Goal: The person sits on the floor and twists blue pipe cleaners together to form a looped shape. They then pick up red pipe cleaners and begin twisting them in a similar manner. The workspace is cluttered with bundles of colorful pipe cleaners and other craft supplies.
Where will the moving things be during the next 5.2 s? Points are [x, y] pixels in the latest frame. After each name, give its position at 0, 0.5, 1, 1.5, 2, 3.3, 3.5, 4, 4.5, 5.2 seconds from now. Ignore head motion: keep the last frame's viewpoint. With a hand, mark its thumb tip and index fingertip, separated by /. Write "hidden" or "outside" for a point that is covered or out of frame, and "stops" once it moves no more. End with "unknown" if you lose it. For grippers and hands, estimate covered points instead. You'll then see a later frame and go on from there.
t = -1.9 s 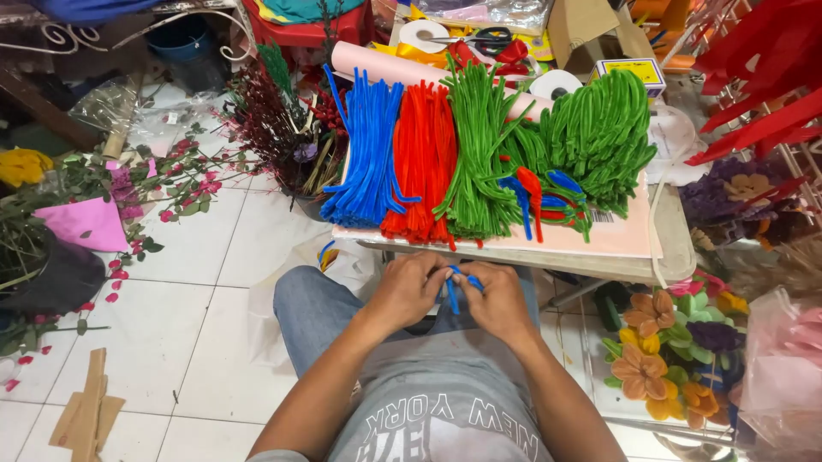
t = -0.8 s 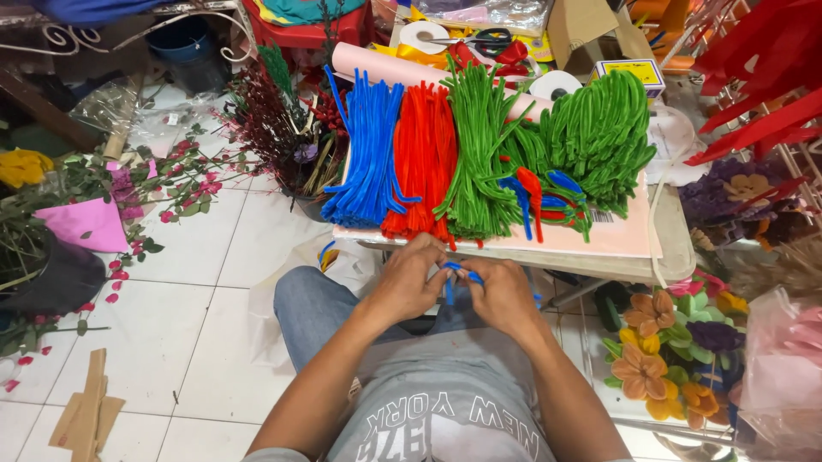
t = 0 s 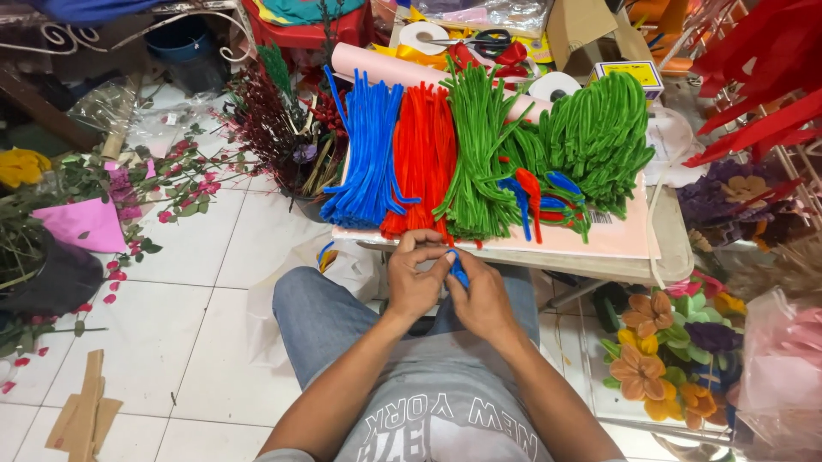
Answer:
folded blue pipe cleaner piece: [457, 269] [458, 274] [463, 293] [485, 283] [463, 268] [454, 284] [452, 268] [452, 273] [449, 271] [452, 277]
left hand: [452, 256]/[452, 252] [446, 266]/[447, 268] [445, 270]/[458, 276] [422, 250]/[432, 256] [457, 282]/[462, 284] [441, 280]/[445, 283] [439, 279]/[435, 282] [452, 276]/[452, 283] [451, 284]/[449, 288] [445, 276]/[445, 282]
right hand: [451, 281]/[446, 254] [464, 278]/[454, 278] [444, 292]/[453, 311] [502, 232]/[473, 232] [467, 258]/[463, 243] [460, 288]/[457, 290] [467, 272]/[459, 271] [459, 252]/[452, 251] [449, 256]/[439, 253] [459, 286]/[454, 288]

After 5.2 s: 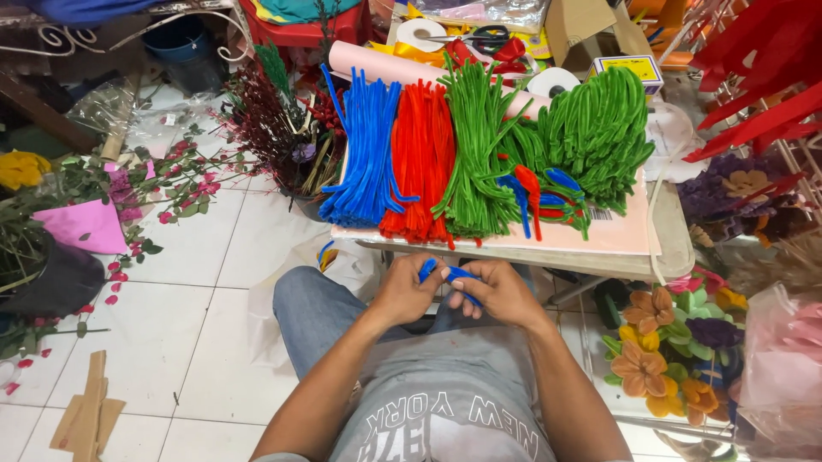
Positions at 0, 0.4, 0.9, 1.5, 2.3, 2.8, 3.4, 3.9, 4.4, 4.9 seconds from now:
folded blue pipe cleaner piece: [451, 273] [449, 272] [431, 264] [447, 287] [431, 267] [420, 268] [406, 269] [436, 269] [434, 252] [386, 226]
long blue pipe cleaner: hidden hidden hidden hidden hidden hidden [442, 173] [474, 262] [490, 262] [461, 233]
left hand: [443, 272]/[444, 278] [447, 276]/[449, 282] [441, 263]/[444, 269] [459, 288]/[447, 283] [447, 259]/[444, 273] [387, 186]/[367, 180] [422, 252]/[425, 255] [445, 242]/[459, 224] [447, 258]/[447, 251] [409, 213]/[415, 211]
right hand: [458, 282]/[453, 284] [461, 282]/[459, 289] [446, 270]/[443, 248] [460, 290]/[471, 311] [450, 275]/[441, 291] [447, 282]/[439, 264] [462, 254]/[446, 230] [451, 281]/[443, 273] [457, 271]/[459, 268] [464, 264]/[454, 257]

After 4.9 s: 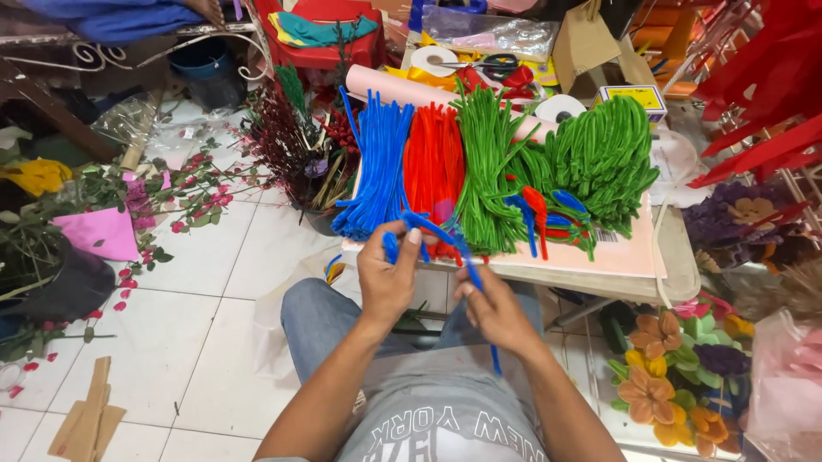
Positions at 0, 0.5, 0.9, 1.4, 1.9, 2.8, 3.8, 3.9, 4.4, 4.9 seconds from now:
folded blue pipe cleaner piece: [393, 246] [439, 276] [442, 278] [452, 290] [470, 295] [452, 310] [455, 307] [458, 299] [457, 304] [449, 305]
long blue pipe cleaner: [465, 254] [447, 258] [460, 265] [443, 266] [463, 256] [432, 277] [450, 251] [446, 254] [438, 269] [432, 268]
left hand: [416, 234]/[421, 232] [461, 276]/[463, 272] [458, 278]/[459, 276] [455, 288]/[460, 298] [450, 283]/[465, 294] [438, 277]/[439, 275] [460, 278]/[466, 278] [457, 276]/[458, 280] [454, 289]/[453, 301] [455, 286]/[456, 298]
right hand: [468, 285]/[458, 277] [471, 291]/[461, 267] [473, 295]/[469, 275] [473, 280]/[475, 276] [491, 269]/[488, 268] [468, 291]/[466, 292] [470, 283]/[468, 283] [475, 280]/[471, 279] [464, 286]/[462, 277] [465, 290]/[470, 280]

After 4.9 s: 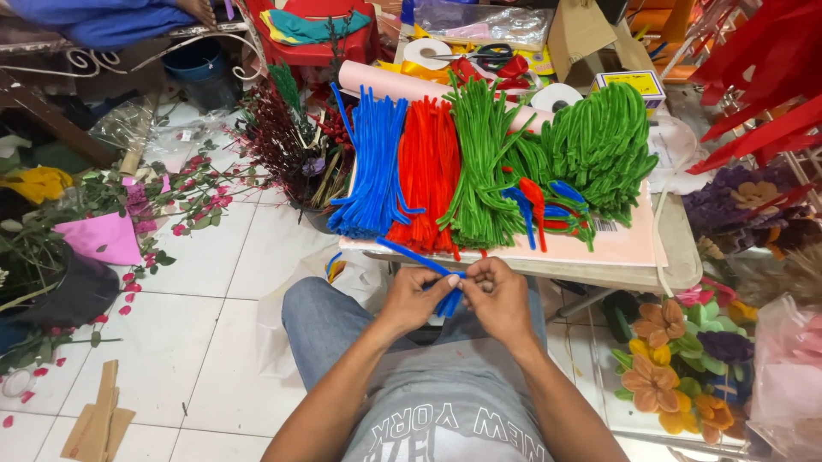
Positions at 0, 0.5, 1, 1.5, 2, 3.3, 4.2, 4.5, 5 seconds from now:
folded blue pipe cleaner piece: [448, 300] [413, 268] hidden hidden hidden hidden hidden hidden hidden
long blue pipe cleaner: [430, 263] [451, 281] [474, 282] [472, 287] [515, 270] [511, 234] [489, 259] [493, 236] [479, 247]
left hand: [454, 281]/[454, 293] [425, 263]/[428, 275] [455, 310]/[444, 326] [450, 317]/[440, 330] [494, 301]/[495, 309] [478, 283]/[488, 282] [455, 270]/[456, 265] [465, 280]/[466, 279] [458, 276]/[467, 272]
right hand: [464, 284]/[469, 275] [509, 300]/[500, 284] [485, 248]/[469, 233] [476, 256]/[460, 250] [575, 200]/[558, 199] [480, 246]/[462, 250] [466, 269]/[463, 271] [467, 261]/[486, 285] [475, 270]/[468, 259]

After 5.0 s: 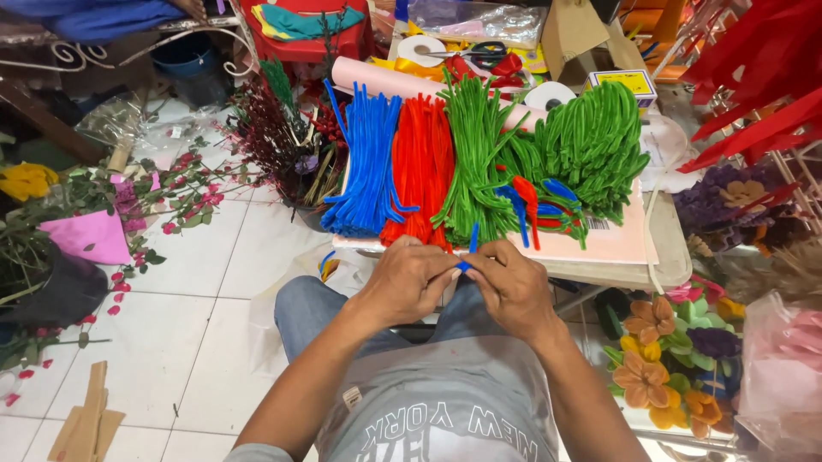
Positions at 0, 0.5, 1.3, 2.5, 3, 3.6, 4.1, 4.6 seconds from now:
long blue pipe cleaner: [473, 244] [492, 306] [505, 241] [493, 227] [486, 215] stops
left hand: [452, 273]/[461, 269] [459, 276]/[459, 265] [463, 268]/[472, 283] [468, 269]/[471, 264] [471, 279]/[475, 268] [444, 276]/[447, 262] [450, 287]/[450, 275] [448, 294]/[451, 284]
right hand: [469, 267]/[462, 257] [477, 264]/[478, 280] [479, 247]/[463, 255] [464, 246]/[459, 260] [473, 241]/[466, 248] [463, 274]/[465, 264] [458, 280]/[463, 271] [458, 284]/[459, 277]

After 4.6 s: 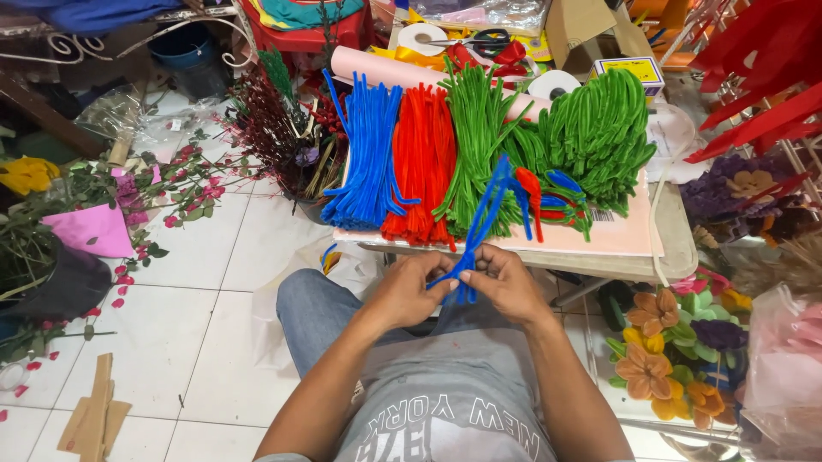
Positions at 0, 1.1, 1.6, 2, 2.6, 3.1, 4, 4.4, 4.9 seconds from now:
folded blue pipe cleaner piece: [461, 284] [448, 267] [450, 273] [444, 284] [453, 284] [447, 274] [463, 315] [458, 293] [448, 283]
long blue pipe cleaner: [487, 209] [485, 199] [484, 210] [477, 220] [494, 218] [492, 220] [505, 274] [463, 218] [481, 216]
left hand: [449, 287]/[453, 277] [436, 261]/[439, 257] [438, 271]/[440, 269] [445, 280]/[448, 273] [453, 277]/[458, 275] [451, 263]/[456, 263] [464, 310]/[459, 314] [466, 283]/[466, 280] [458, 276]/[463, 275]
right hand: [460, 277]/[461, 270] [466, 264]/[463, 260] [462, 263]/[462, 258] [466, 275]/[464, 269] [472, 245]/[472, 258] [463, 260]/[462, 261] [471, 293]/[470, 293] [461, 262]/[461, 258] [459, 256]/[458, 261]

